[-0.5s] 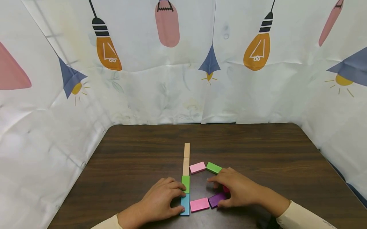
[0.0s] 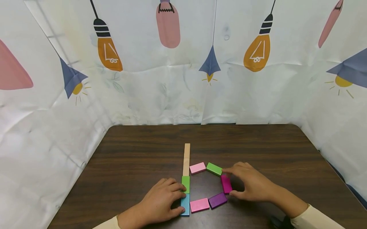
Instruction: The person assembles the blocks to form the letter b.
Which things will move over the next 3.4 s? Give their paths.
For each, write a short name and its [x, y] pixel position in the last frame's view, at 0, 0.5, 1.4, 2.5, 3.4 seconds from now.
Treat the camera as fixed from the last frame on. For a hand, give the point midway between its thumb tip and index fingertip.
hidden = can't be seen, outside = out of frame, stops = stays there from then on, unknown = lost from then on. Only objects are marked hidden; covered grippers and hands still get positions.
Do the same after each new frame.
right hand: [222, 185] [223, 183] [224, 183] [214, 203] [201, 207]

